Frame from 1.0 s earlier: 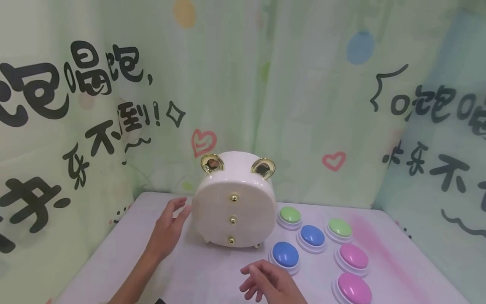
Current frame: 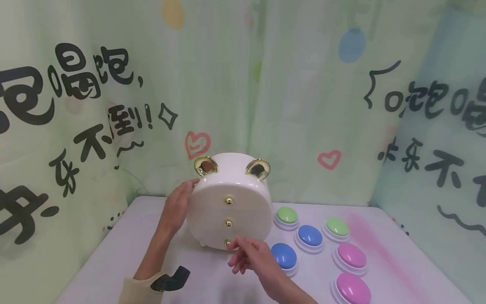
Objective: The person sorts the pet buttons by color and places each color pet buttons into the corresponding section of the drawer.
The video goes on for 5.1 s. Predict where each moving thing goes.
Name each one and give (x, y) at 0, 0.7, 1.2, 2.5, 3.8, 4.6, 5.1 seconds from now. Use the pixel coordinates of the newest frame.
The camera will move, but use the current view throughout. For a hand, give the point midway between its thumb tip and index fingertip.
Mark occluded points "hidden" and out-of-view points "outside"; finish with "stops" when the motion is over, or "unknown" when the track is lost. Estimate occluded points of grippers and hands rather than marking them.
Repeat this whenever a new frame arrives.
white top drawer with gold knob: (229, 198) (229, 198) (228, 198) (227, 219) stops
right hand: (238, 240) (229, 206) (230, 201) (228, 235) (290, 198) (291, 205) (292, 206)

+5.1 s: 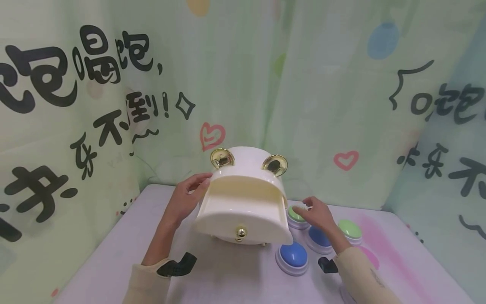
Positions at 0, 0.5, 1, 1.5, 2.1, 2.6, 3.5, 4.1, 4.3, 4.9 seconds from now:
green pet button: (297, 216) (297, 216) (297, 214) (297, 214) (302, 209) (303, 206) (309, 198) (312, 198) (310, 198) (296, 202)
right hand: (304, 205) (303, 210) (301, 214) (301, 213) (308, 207) (310, 203) (316, 197) (319, 197) (317, 197) (304, 202)

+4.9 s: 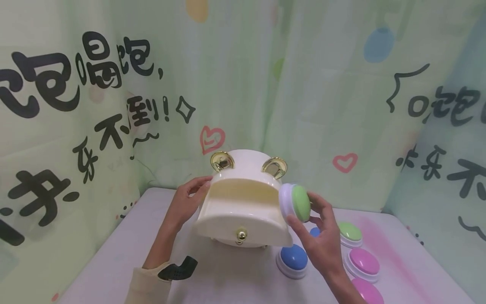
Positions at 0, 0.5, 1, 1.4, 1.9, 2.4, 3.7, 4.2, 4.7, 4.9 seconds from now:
green pet button: (295, 203) (283, 203) (274, 206) (256, 211) stops
right hand: (303, 204) (293, 203) (285, 204) (284, 206) (286, 209) (297, 212) (321, 220) (330, 225) (341, 220) (344, 218)

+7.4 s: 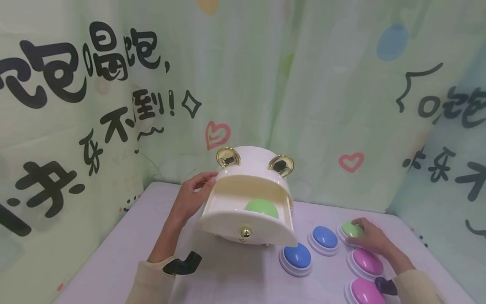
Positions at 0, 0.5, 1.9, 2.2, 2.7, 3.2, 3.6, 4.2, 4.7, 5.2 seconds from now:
green pet button: (352, 231) (354, 232) (348, 226) (344, 220) (338, 212) (330, 207) (317, 205) (292, 200) (273, 196) (260, 198)
right hand: (354, 228) (356, 227) (352, 222) (350, 217) (345, 210) (336, 206) (324, 204) (301, 201) (282, 197) (273, 196)

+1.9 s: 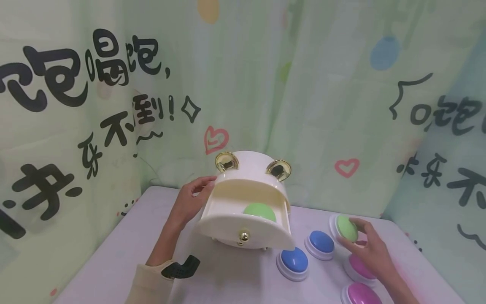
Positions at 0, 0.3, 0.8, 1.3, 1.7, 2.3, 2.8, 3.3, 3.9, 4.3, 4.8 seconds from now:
green pet button: (344, 229) (340, 223) (335, 215) (328, 210) (317, 207) (295, 203) (276, 199) (264, 200) (236, 197) stops
right hand: (348, 226) (346, 220) (341, 213) (332, 210) (321, 208) (298, 204) (280, 200) (271, 199) (273, 199) (275, 199) (283, 203)

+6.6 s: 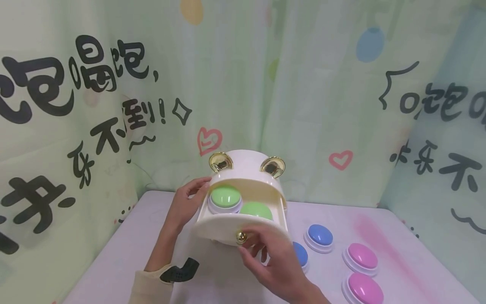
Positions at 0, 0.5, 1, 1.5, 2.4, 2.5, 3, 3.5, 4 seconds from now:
white top drawer with gold knob: (241, 220) (242, 215) (243, 203) (244, 198) stops
right hand: (246, 238) (246, 231) (249, 211) (248, 204) (248, 197) (248, 197) (247, 196) (250, 201) (250, 219)

